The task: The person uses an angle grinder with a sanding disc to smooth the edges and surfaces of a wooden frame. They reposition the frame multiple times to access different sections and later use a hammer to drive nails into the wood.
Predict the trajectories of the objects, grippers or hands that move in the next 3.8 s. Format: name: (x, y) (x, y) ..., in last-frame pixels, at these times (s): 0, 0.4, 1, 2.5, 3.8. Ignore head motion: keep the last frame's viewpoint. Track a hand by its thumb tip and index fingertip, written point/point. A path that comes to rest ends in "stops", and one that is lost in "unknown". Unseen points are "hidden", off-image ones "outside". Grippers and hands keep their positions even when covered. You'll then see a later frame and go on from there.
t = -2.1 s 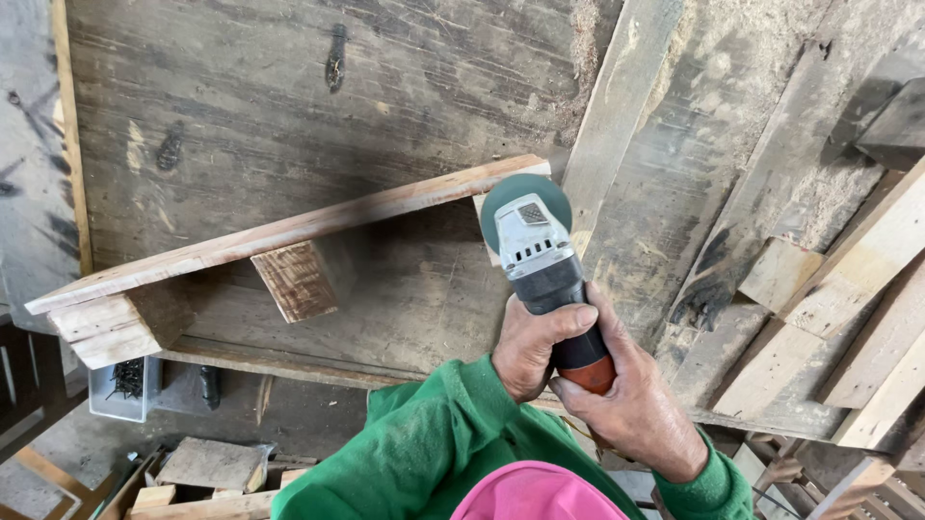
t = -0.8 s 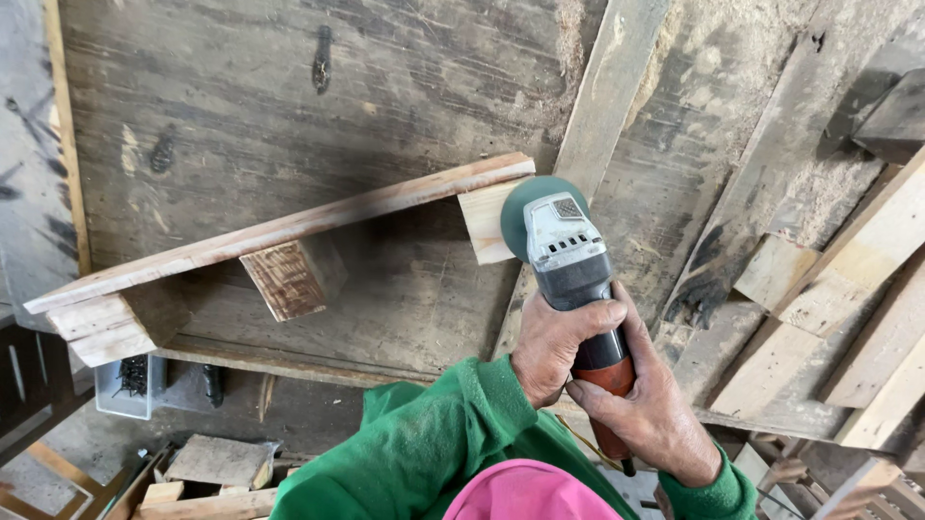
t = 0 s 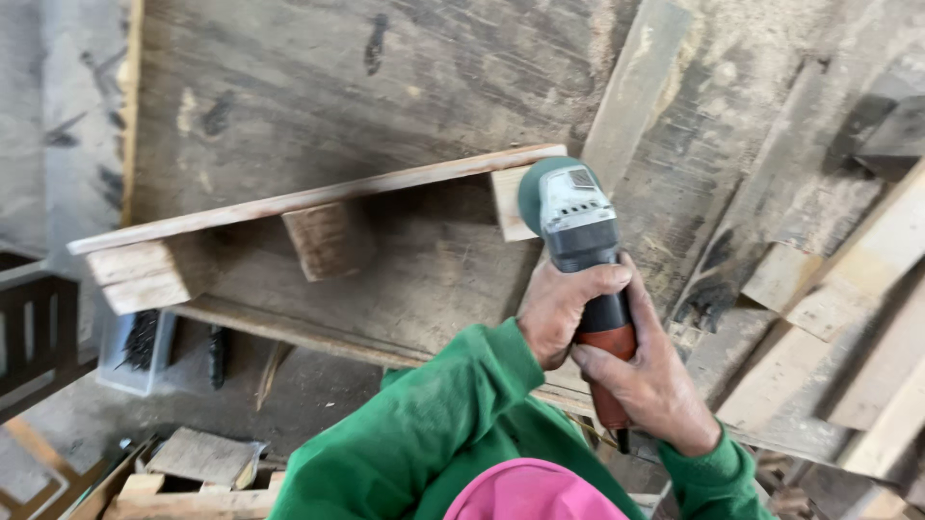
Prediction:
orange and grey angle grinder: (588, 267) (552, 317) (534, 311) (516, 480) outside
wooden plank with three blocks: (324, 215) (324, 215) (324, 215) (324, 215) (392, 269)
left hand: (618, 277)/(623, 265) (579, 334)/(577, 309) (548, 363)/(558, 301) outside/(441, 491) (391, 283)/(433, 218)
right hand: (586, 355)/(628, 265) (546, 398)/(587, 307) (499, 341)/(549, 300) (527, 478)/(520, 442) outside/(485, 519)

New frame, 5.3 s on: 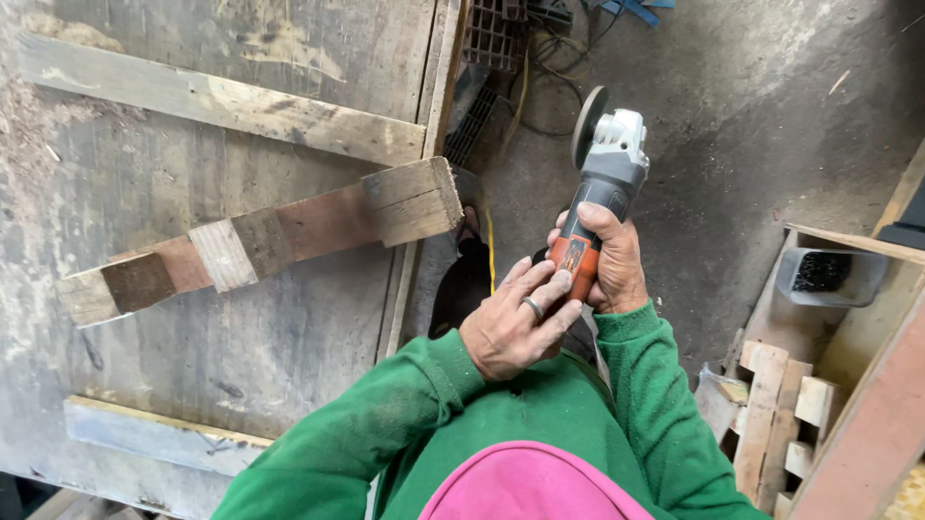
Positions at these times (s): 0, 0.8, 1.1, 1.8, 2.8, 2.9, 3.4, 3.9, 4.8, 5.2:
orange and grey angle grinder: (594, 217) (521, 234) (522, 237) (520, 228) (509, 210) (512, 218) (505, 208) (503, 212) (507, 218) (509, 222)
wooden plank with three blocks: (253, 246) (263, 204) (262, 205) (251, 196) (240, 196) (243, 204) (238, 198) (237, 200) (237, 185) (244, 197)
left hand: (555, 339)/(580, 302) (392, 110)/(400, 142) (389, 111)/(400, 143) (392, 123)/(398, 148) (387, 119)/(392, 146) (385, 120)/(390, 147) (387, 124)/(392, 151) (382, 122)/(388, 149) (390, 116)/(395, 145) (387, 114)/(396, 144)
right hand: (587, 206)/(575, 210) (508, 247)/(507, 216) (510, 245)/(506, 221) (505, 236)/(505, 213) (496, 219)/(496, 207) (496, 219)/(495, 198) (493, 214)/(492, 201) (493, 218)/(493, 208) (495, 226)/(493, 211) (493, 226)/(496, 213)

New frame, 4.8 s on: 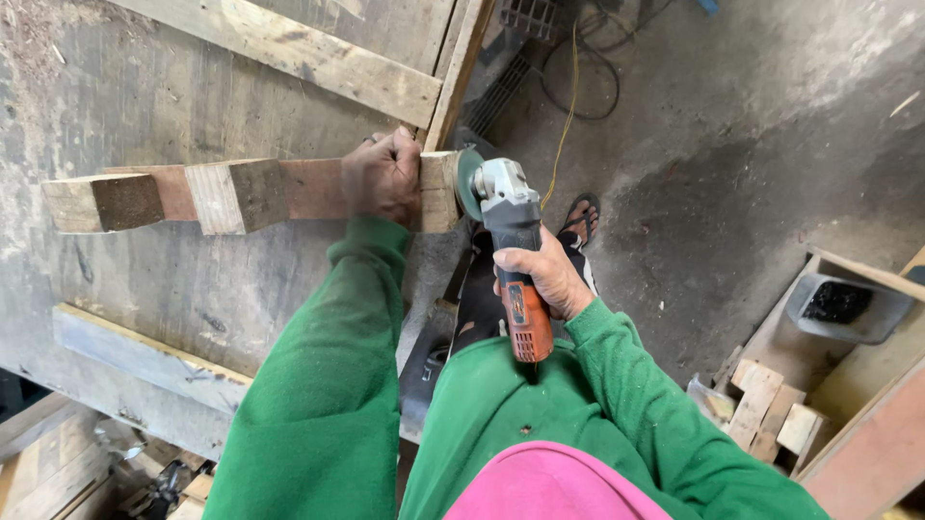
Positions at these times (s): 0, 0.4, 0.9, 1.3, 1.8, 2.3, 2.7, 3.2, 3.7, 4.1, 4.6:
orange and grey angle grinder: (516, 250) (517, 253) (516, 269) (521, 265) (527, 283) (530, 290) (534, 279) (533, 286) (537, 279) (540, 268) (540, 278)
wooden plank with three blocks: (243, 194) (249, 206) (245, 204) (254, 198) (259, 205) (266, 203) (269, 193) (266, 203) (269, 195) (275, 192) (275, 190)
left hand: (403, 136)/(408, 163) (401, 134)/(408, 162) (406, 128)/(413, 161) (415, 132)/(416, 159) (404, 124)/(414, 156) (413, 125)/(424, 157) (418, 130)/(418, 165) (412, 130)/(425, 167) (417, 136)/(423, 179) stops
right hand: (502, 259)/(503, 237) (499, 259)/(506, 239) (499, 273)/(501, 243) (506, 271)/(508, 241) (511, 296)/(515, 260) (513, 304)/(515, 270) (521, 291)/(523, 268) (519, 286)/(522, 271) (524, 283)/(525, 267) (528, 272)/(523, 253) (527, 282)/(524, 267)

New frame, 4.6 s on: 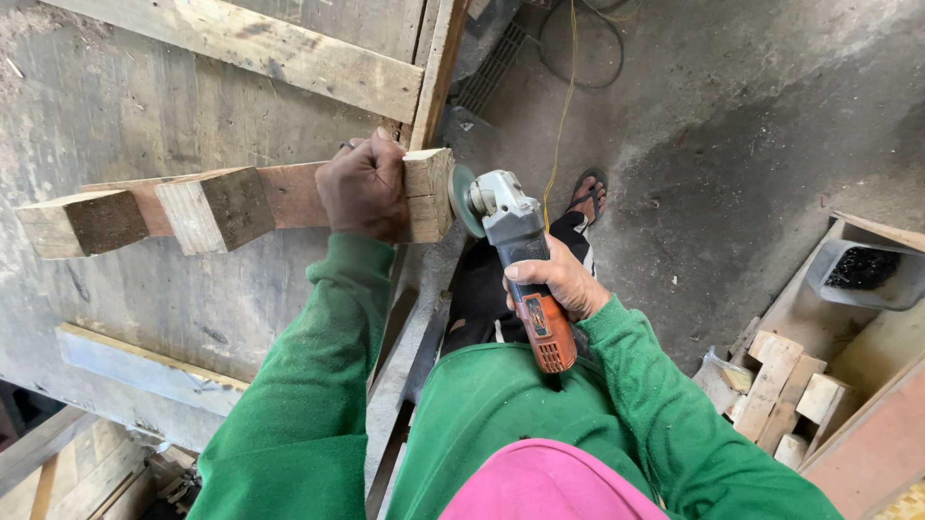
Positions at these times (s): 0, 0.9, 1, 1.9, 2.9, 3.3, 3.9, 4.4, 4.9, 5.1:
orange and grey angle grinder: (526, 261) (525, 282) (526, 280) (521, 255) (515, 250) (509, 261) (510, 276) (506, 232) stops
wooden plank with three blocks: (227, 207) (226, 203) (227, 199) (222, 201) (207, 191) (205, 197) (207, 211) (209, 191) (214, 204) (214, 201)
left hand: (381, 130)/(394, 170) (374, 122)/(391, 156) (374, 122)/(390, 157) (368, 121)/(390, 156) (373, 117)/(383, 144) (359, 117)/(372, 145) (353, 113)/(371, 145) (366, 119)/(377, 153) (369, 128)/(380, 155) (369, 129)/(375, 161)
right hand: (512, 270)/(509, 250) (517, 290)/(509, 265) (515, 292)/(510, 271) (509, 266)/(505, 240) (504, 254)/(503, 239) (497, 283)/(495, 247) (490, 287)/(486, 245) (495, 250)/(495, 235) (495, 241)/(493, 224) (499, 243)/(496, 221)

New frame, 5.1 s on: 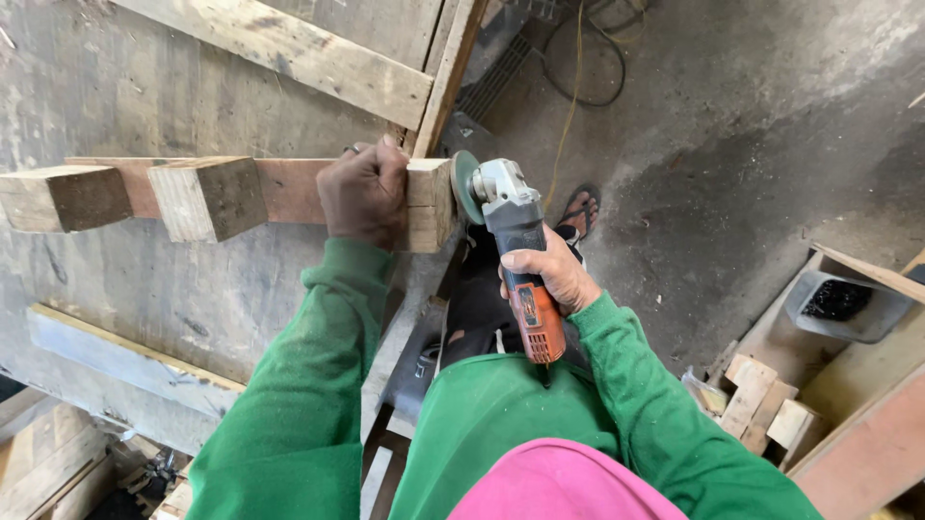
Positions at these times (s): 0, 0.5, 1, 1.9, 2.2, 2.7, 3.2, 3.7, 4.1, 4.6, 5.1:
orange and grey angle grinder: (522, 251) (516, 248) (520, 260) (514, 297) (516, 298) (519, 288) (518, 276) (522, 258) (517, 259) (511, 286) (508, 302)
wooden plank with three blocks: (220, 195) (216, 187) (216, 184) (212, 214) (212, 214) (213, 205) (208, 195) (214, 182) (209, 190) (204, 199) (202, 209)
left hand: (388, 132)/(390, 164) (387, 131)/(396, 166) (386, 128)/(392, 156) (371, 122)/(391, 168) (374, 124)/(389, 174) (378, 127)/(394, 160) (375, 128)/(391, 167) (386, 132)/(398, 163) (374, 133)/(389, 157) (369, 135)/(384, 155) (365, 139)/(382, 165)
right hand: (510, 258)/(507, 233) (503, 267)/(504, 230) (502, 274)/(507, 235) (498, 305)/(502, 278) (503, 303)/(503, 279) (508, 300)/(507, 277) (510, 283)/(502, 259) (510, 271)/(510, 253) (505, 270)/(501, 243) (494, 305)/(494, 259) (491, 322)/(490, 277)

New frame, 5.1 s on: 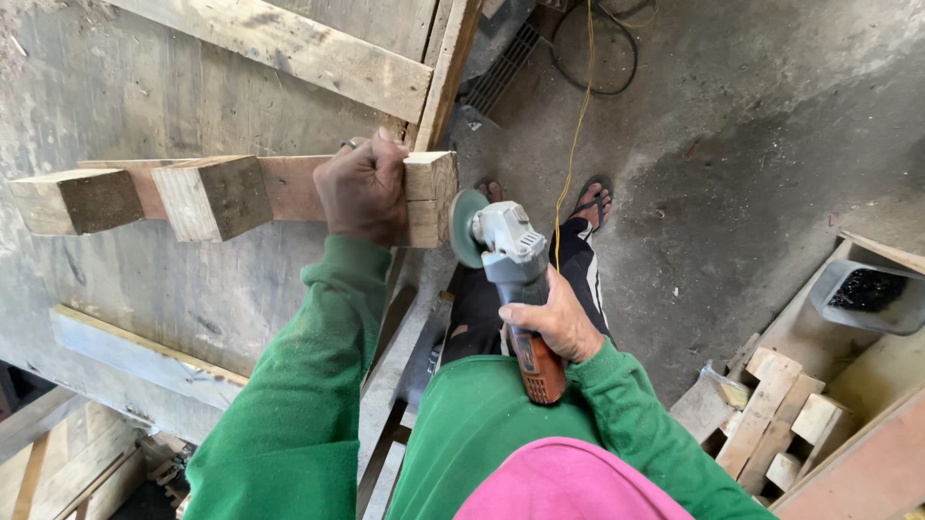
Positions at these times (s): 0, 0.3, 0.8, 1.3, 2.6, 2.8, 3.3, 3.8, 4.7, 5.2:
orange and grey angle grinder: (523, 293) (524, 295) (528, 270) (524, 265) (539, 283) (542, 278) (552, 276) (559, 268) (515, 274) (514, 269)
wooden plank with three blocks: (224, 194) (226, 188) (218, 197) (210, 185) (225, 218) (182, 187) (161, 189) (158, 207) (225, 201) (221, 198)
left hand: (384, 126)/(400, 153) (385, 121)/(401, 146) (380, 124)/(396, 155) (382, 127)/(394, 158) (232, 205)/(244, 174) (200, 191)/(158, 169) (199, 151)/(139, 116) (380, 167)/(337, 83) (377, 84)/(397, 127) (372, 84)/(391, 140)
right hand: (505, 312)/(505, 268) (509, 317)/(508, 275) (511, 282)/(513, 249) (507, 279)/(510, 247) (531, 279)/(521, 266) (535, 274)/(527, 268) (545, 275)/(536, 265) (547, 267)/(541, 251) (496, 288)/(500, 251) (495, 282)/(505, 252)

